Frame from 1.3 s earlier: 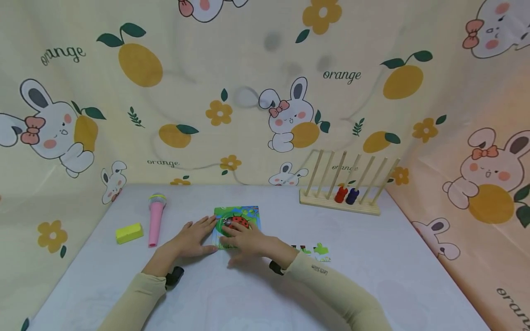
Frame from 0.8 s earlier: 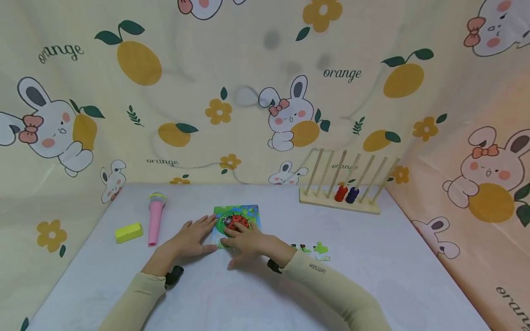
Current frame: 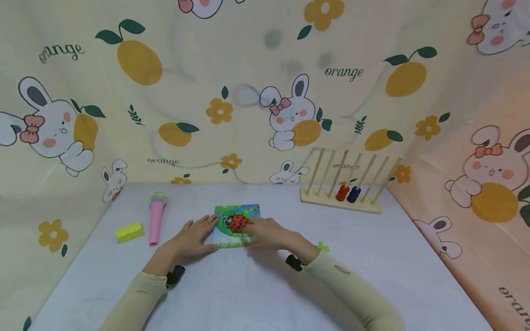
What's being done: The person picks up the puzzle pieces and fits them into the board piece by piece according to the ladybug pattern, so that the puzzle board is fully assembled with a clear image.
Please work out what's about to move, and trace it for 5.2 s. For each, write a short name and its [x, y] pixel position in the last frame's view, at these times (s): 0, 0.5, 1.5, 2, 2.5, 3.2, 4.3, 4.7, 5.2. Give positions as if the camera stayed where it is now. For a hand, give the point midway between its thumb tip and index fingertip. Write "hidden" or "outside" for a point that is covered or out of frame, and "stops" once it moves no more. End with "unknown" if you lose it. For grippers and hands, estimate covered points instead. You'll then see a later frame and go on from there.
green and white notched edge puzzle piece: [301, 248] [299, 248] [298, 249] [281, 248] [243, 233] [237, 235] stops
right hand: [251, 242] [298, 247] [303, 250] [285, 243] [249, 229] [242, 230] stops

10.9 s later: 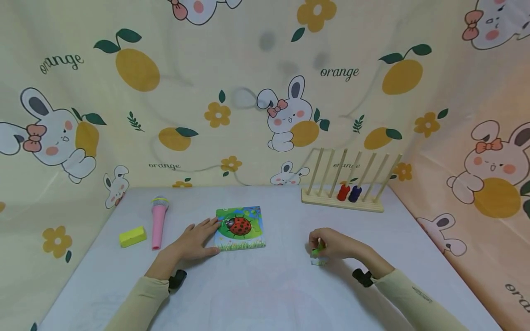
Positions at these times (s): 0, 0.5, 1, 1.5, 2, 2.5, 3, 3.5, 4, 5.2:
puzzle piece with light green tab: [318, 254] [275, 239] [258, 233] [257, 238] stops
right hand: [319, 253] [276, 237] [258, 229] [257, 235] stops

